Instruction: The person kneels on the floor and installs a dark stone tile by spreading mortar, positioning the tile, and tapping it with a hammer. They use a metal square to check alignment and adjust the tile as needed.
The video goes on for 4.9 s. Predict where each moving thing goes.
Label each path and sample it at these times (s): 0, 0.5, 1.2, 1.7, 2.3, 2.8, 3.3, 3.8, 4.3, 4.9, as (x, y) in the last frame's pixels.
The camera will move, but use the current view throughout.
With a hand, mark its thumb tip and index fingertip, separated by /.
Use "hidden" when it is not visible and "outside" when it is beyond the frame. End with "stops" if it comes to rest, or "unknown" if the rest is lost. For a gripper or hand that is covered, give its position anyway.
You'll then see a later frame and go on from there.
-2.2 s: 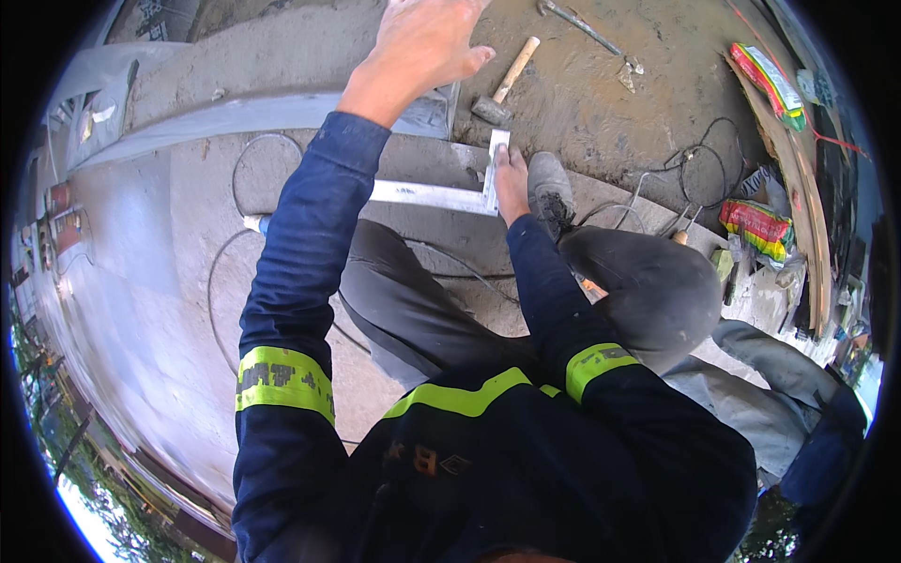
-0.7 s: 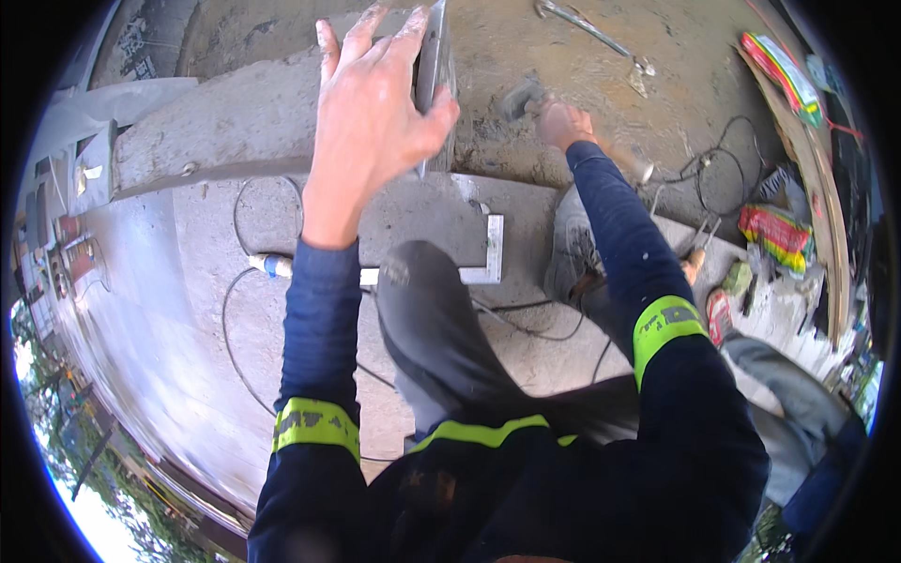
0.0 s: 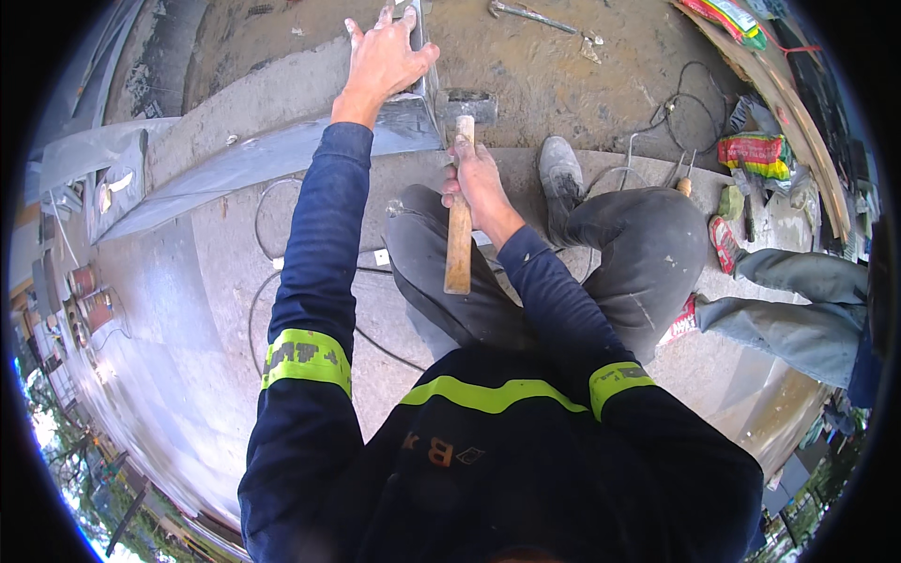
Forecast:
wooden-handled mallet: (463, 166) (465, 161) (476, 154) (459, 183) (543, 137) (510, 135) (499, 162) (455, 187) (478, 176) (470, 174)
left hand: (427, 50)/(407, 9) (431, 51)/(409, 13) (427, 50)/(407, 5) (428, 50)/(409, 3) (426, 71)/(411, 22) (431, 68)/(412, 22) (430, 68)/(409, 11) (428, 80)/(405, 26) unknown
right hand: (460, 141)/(453, 154) (457, 143)/(458, 155) (468, 130)/(473, 142) (448, 167)/(458, 166) (503, 131)/(510, 132) (493, 136)/(504, 136) (503, 139)/(512, 144) (445, 169)/(457, 166) (453, 168)/(461, 169) (446, 170)/(462, 165)

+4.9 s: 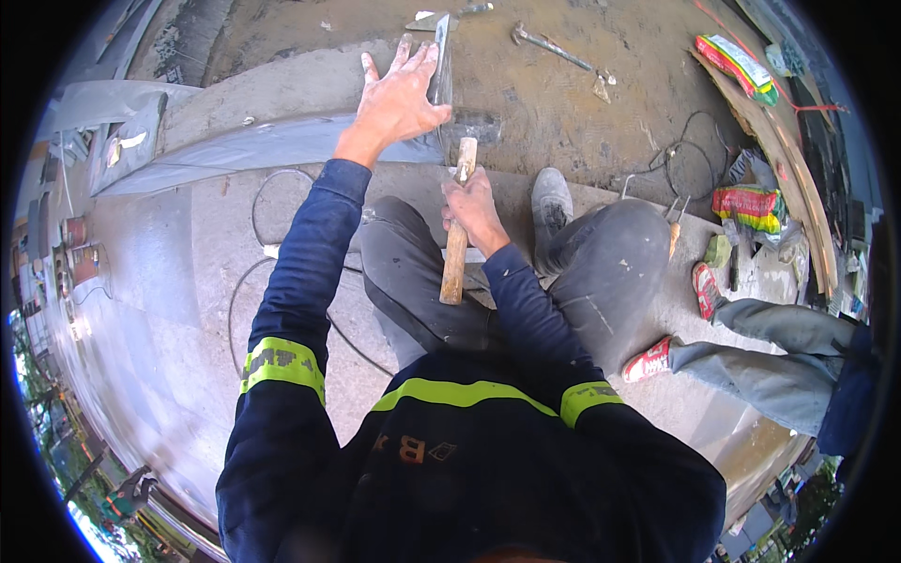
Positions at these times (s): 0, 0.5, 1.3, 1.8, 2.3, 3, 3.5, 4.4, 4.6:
wooden-handled mallet: (462, 187) (452, 192) (491, 180) (483, 174) (474, 175) (526, 167) (460, 197) stops
left hand: (443, 108)/(430, 46) (450, 116)/(372, 67) (447, 119)/(377, 67) (445, 120)/(374, 65) (441, 120)/(368, 66) (444, 120)/(372, 64) (439, 107)/(373, 56) (441, 89)/(439, 44) (448, 79)/(434, 45)
right hand: (443, 184)/(459, 181) (437, 183)/(450, 182) (480, 164)/(488, 169) (471, 165)/(480, 166) (464, 166)/(473, 168) (509, 152)/(519, 156) (443, 191)/(459, 190) (456, 181)/(468, 181) (445, 184)/(458, 184)

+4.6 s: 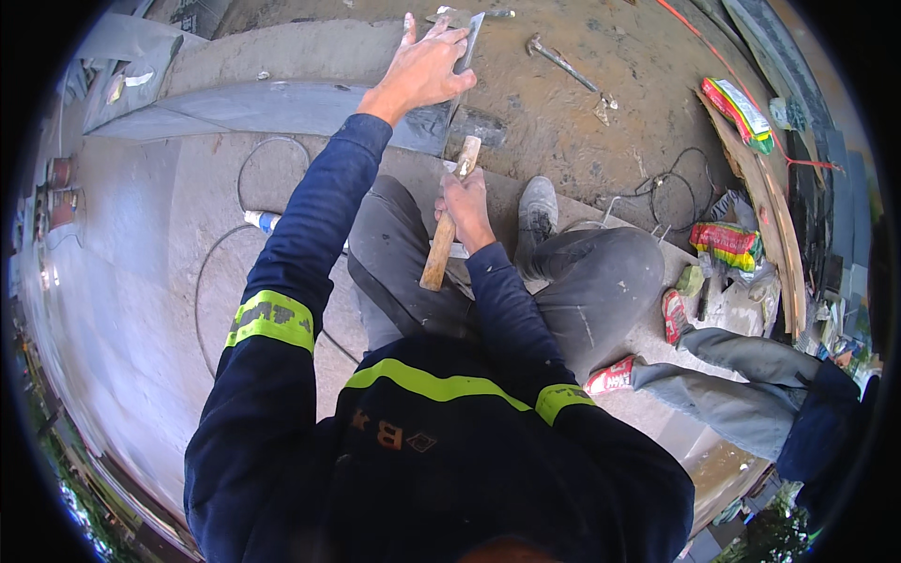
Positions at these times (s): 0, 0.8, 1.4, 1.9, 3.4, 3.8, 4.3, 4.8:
wooden-handled mallet: (459, 183) (477, 170) (516, 159) (501, 169) (468, 178) (461, 176) (488, 173) (472, 174)
left hand: (470, 73)/(463, 39) (462, 71)/(457, 35) (462, 73)/(459, 36) (466, 74)/(467, 27) (455, 82)/(456, 29) (469, 76)/(473, 14) stops
right hand: (444, 174)/(456, 176) (467, 161)/(474, 162) (496, 152)/(506, 156) (479, 158)/(490, 162) (469, 162)/(462, 175) (455, 167)/(455, 179) (485, 163)/(473, 177) (477, 166)/(467, 181)

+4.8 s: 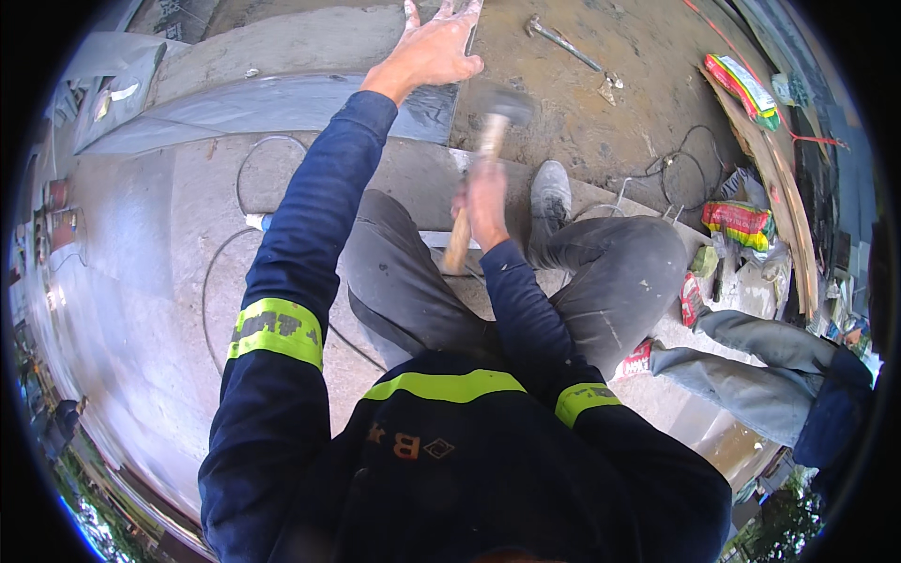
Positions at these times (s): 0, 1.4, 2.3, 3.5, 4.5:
L-shaped metal square: (438, 239) (438, 239) (452, 240) (435, 129) (430, 128)
wooden-handled mallet: (481, 162) (485, 178) (513, 230) stops
left hand: (469, 62)/outside (466, 70)/(469, 4) (457, 71)/(482, 27) (470, 77)/outside (470, 81)/(467, 5)
right hand: (487, 153)/(477, 169) (475, 170)/(476, 183) (470, 234)/(491, 237) (470, 120)/(468, 120) (458, 117)/(464, 116)

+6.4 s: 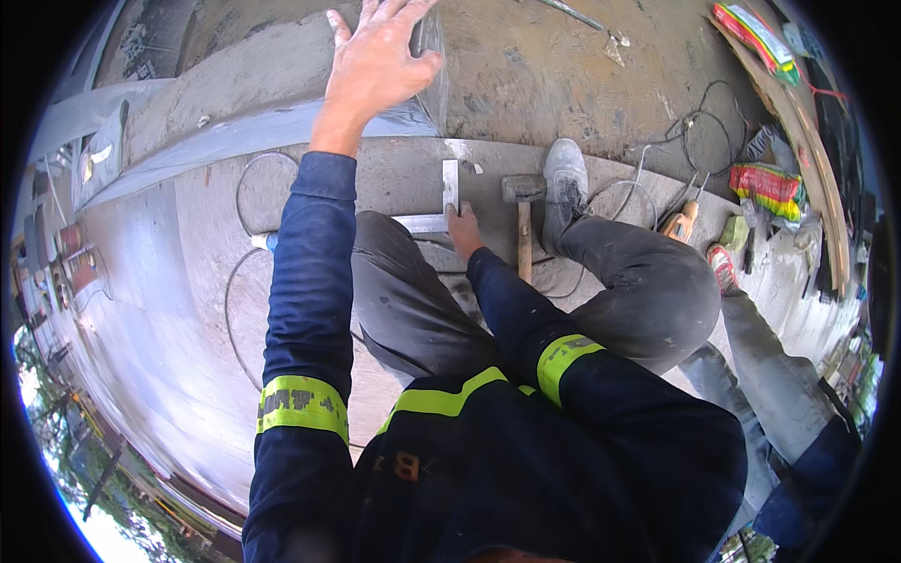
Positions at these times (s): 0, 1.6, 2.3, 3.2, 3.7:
L-shaped metal square: (429, 222) hidden (460, 160) stops
wooden-handled mallet: (524, 221) (457, 147) (517, 119) (506, 108) (512, 89)
left hand: (423, 61)/outside (460, 73)/(485, 39) (423, 139)/(421, 121) (473, 159)/(477, 174) (420, 140)/(401, 156)
right hand: (447, 207)/(450, 208) (454, 122)/(452, 131) (509, 103)/(500, 116) (487, 89)/(481, 101) (509, 95)/(500, 102)

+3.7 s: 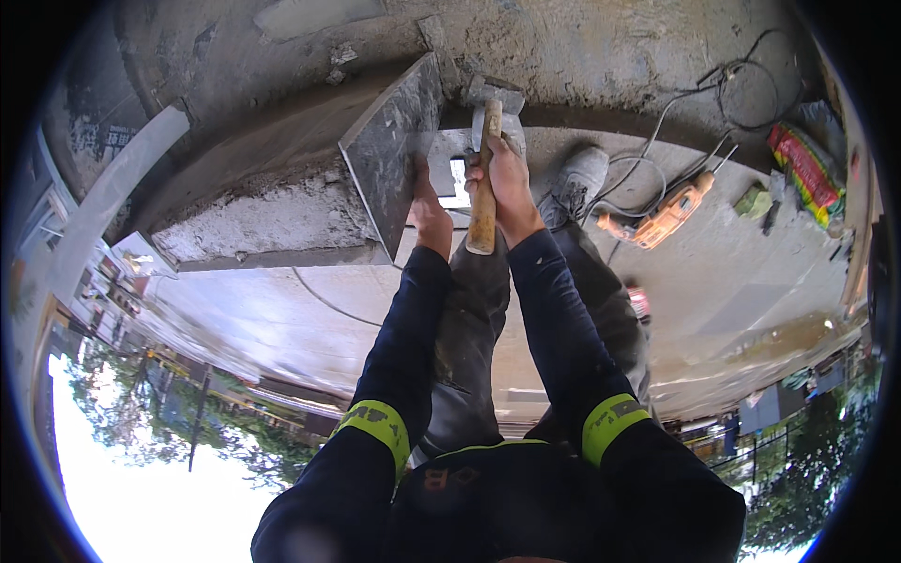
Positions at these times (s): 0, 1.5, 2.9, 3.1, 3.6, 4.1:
wooden-handled mallet: (487, 155) (452, 171) (593, 101) (651, 105) (645, 90) (645, 90)
narrow gray tile offcut: (434, 37) (434, 37) (434, 37) (434, 37) (434, 37) (440, 58)
left hand: (417, 159)/(406, 161) (425, 160)/(442, 170) (416, 187)/(409, 169) (410, 194)/(398, 181) (416, 174)/(404, 167) (392, 233)/(305, 226)
right hand: (490, 135)/(482, 141) (450, 162)/(451, 164) (590, 111)/(594, 116) (642, 105)/(639, 112) (540, 60)/(539, 49) (435, 34)/(421, 35)

